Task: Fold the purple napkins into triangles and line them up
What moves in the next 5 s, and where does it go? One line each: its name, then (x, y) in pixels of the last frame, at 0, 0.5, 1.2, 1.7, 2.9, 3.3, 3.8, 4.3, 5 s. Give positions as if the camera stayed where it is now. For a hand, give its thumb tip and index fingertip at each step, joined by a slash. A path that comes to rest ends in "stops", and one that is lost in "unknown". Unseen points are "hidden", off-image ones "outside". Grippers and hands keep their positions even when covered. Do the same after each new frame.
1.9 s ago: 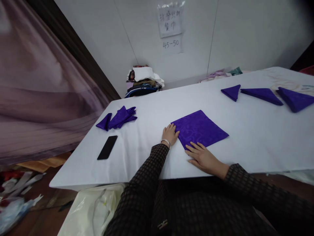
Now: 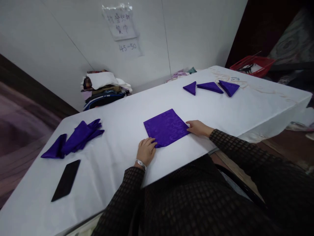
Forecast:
purple napkin: (166, 128) (161, 128) (160, 127) (160, 127) (169, 137) stops
left hand: (153, 147)/(158, 144) (154, 149)/(158, 140) (172, 139)/(173, 140) (173, 136)/(174, 139) (159, 150)/(158, 142) (153, 145)/(149, 139) (150, 146)/(146, 141) (145, 154)/(143, 148) (147, 152)/(147, 152)
right hand: (187, 129)/(184, 124) (186, 134)/(178, 134) (181, 137)/(175, 136) (179, 136)/(174, 134) (173, 130)/(177, 132) (168, 124)/(169, 125) stops

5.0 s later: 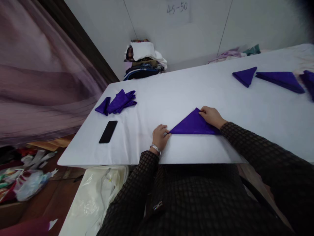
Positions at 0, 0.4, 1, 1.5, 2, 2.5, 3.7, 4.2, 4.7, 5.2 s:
left hand: (169, 134)/(169, 134) (167, 132)/(169, 134) (169, 132)/(169, 134) (200, 125)/(197, 116) (195, 128)/(197, 117) (196, 125)/(196, 115) unknown
right hand: (200, 113)/(199, 113) (199, 113)/(199, 112) (198, 113)/(200, 111) (198, 113)/(199, 111) (184, 128)/(184, 116) (191, 128)/(192, 115) (233, 131)/(232, 134) (205, 129)/(205, 116) (199, 130)/(201, 117) (204, 130)/(206, 116)

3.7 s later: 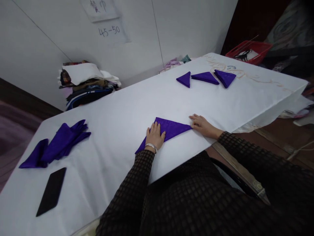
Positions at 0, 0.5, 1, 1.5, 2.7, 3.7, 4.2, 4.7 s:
purple napkin: (162, 131) (162, 131) (162, 132) (164, 131) (159, 135) (162, 132) (152, 124) (149, 124)
right hand: (191, 127)/(192, 129) (168, 136)/(165, 124) (165, 138)/(164, 124) (169, 136)/(167, 122) (156, 134)/(154, 123) (162, 122)/(162, 121) (153, 114)/(152, 111) (153, 114)/(150, 111)

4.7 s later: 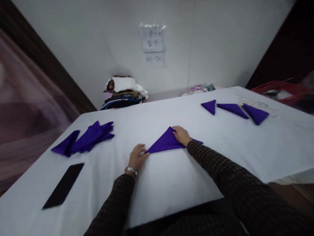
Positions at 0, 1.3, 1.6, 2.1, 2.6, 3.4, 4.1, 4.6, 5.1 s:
left hand: (148, 152)/(147, 152) (145, 148)/(146, 150) (146, 148)/(145, 152) (146, 149)/(145, 150) (141, 149)/(139, 145) (175, 141)/(173, 135) (171, 137)/(173, 131) unknown
right hand: (174, 132)/(172, 128) (173, 131)/(171, 128) (173, 131)/(172, 128) (174, 132)/(172, 129) (174, 132)/(173, 129) (174, 132)/(172, 128) (169, 142)/(169, 131) (184, 147)/(183, 133) (199, 149)/(199, 135)

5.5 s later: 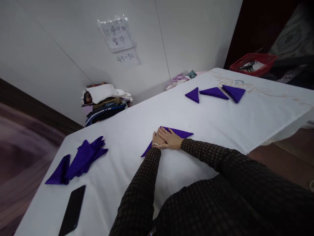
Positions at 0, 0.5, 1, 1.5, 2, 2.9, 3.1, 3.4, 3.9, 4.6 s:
left hand: (168, 138)/(167, 130) (167, 135)/(165, 128) (168, 137)/(166, 128) (150, 143)/(149, 138) (145, 158)/(144, 157) (147, 157)/(146, 154) (147, 157)/(147, 158) (145, 156)/(147, 157) (145, 155)/(146, 157) (169, 144)/(161, 137)
right hand: (158, 148)/(157, 133) (186, 142)/(182, 130) (158, 139)/(158, 130) (160, 139)/(160, 130) stops

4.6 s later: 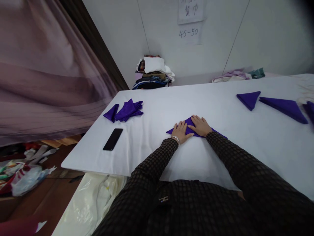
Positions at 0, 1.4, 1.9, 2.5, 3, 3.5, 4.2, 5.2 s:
right hand: (188, 125)/(190, 117) (191, 124)/(189, 118) (189, 126)/(190, 119) (215, 136)/(213, 125) (185, 126)/(187, 118) stops

